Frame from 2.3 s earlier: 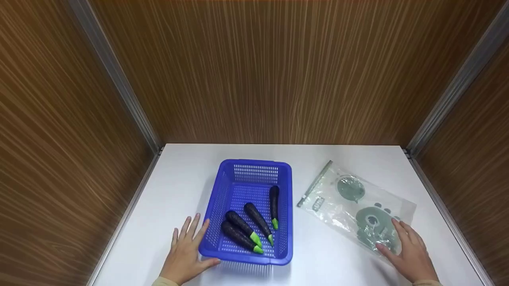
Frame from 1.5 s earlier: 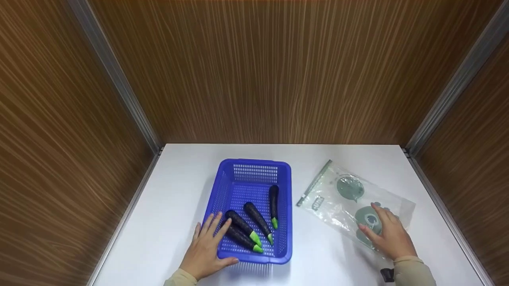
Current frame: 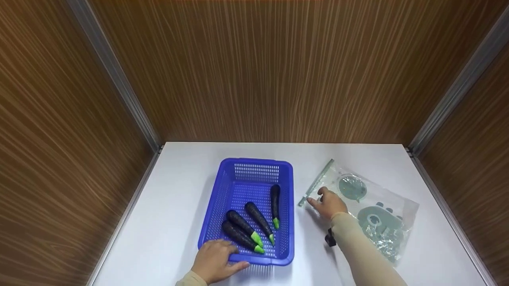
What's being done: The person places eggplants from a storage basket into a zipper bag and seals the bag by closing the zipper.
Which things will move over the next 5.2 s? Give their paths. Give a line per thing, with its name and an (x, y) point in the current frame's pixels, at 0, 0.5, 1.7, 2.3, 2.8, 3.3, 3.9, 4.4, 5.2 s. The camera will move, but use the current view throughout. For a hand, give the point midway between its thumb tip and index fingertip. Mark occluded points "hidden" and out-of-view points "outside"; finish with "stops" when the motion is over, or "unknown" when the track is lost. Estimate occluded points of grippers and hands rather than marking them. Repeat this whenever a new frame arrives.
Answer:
left hand: (247, 257) (247, 258) (251, 226) (262, 209) (274, 197) (281, 195) (281, 204) (280, 205) (276, 207)
right hand: (317, 195) (307, 202) (311, 211) (314, 215) (315, 219) (314, 217) (319, 218) (321, 216) (327, 225)

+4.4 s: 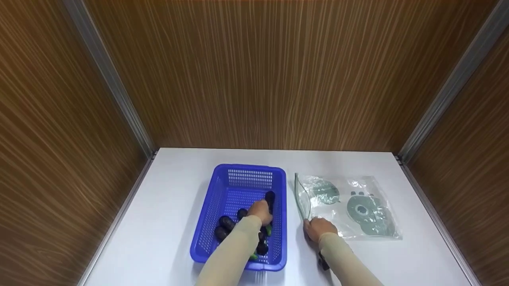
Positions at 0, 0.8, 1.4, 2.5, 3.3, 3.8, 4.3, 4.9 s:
clear zipper bag with green print: (347, 206) (356, 211) (363, 213) (351, 212) (346, 209) stops
purple eggplant with green stem: (270, 210) (266, 210) (262, 211) (258, 208) (252, 213) (250, 216) (250, 216) (258, 213)
left hand: (273, 211) (269, 213) (266, 214) (261, 208) (258, 213) (254, 207) (253, 213) (258, 210)
right hand: (314, 222) (319, 231) (327, 231) (333, 248) (344, 241) (346, 237) (345, 236) (343, 233)

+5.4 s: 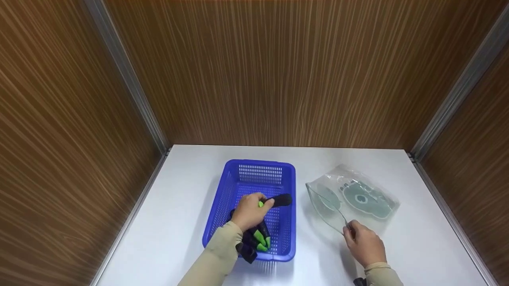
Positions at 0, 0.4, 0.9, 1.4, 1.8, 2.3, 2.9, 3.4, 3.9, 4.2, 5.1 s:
clear zipper bag with green print: (352, 203) (349, 203) (347, 202) (347, 201) (342, 201) (337, 201) (333, 199) (333, 200) stops
purple eggplant with green stem: (276, 201) (284, 203) (296, 208) (303, 211) (306, 214) (317, 212) (319, 213) (320, 212) (323, 213) stops
left hand: (275, 199) (283, 202) (294, 207) (302, 211) (306, 213) (316, 214) (323, 215) (318, 219) stops

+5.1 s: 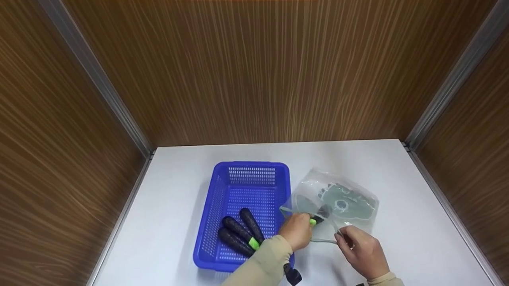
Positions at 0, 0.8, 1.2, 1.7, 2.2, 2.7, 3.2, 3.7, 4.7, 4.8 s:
purple eggplant with green stem: (321, 215) (327, 213) (332, 209) (333, 203) stops
left hand: (315, 223) (320, 224) (321, 221) (323, 224) (323, 228) (300, 222) (268, 212) (250, 206) stops

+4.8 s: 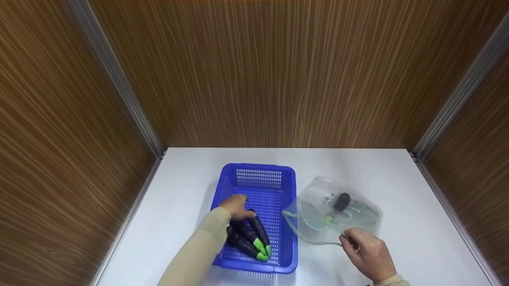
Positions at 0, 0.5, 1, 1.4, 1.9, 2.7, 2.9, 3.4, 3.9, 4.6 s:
purple eggplant with green stem: (260, 230) (261, 230) (266, 231) (266, 232) (263, 231) (263, 225) (261, 224) (260, 222) (260, 217) (264, 209)
left hand: (256, 204) (262, 212) (259, 220) (258, 223) (254, 221) (258, 210) (257, 208) (256, 204) (256, 203) (258, 195)

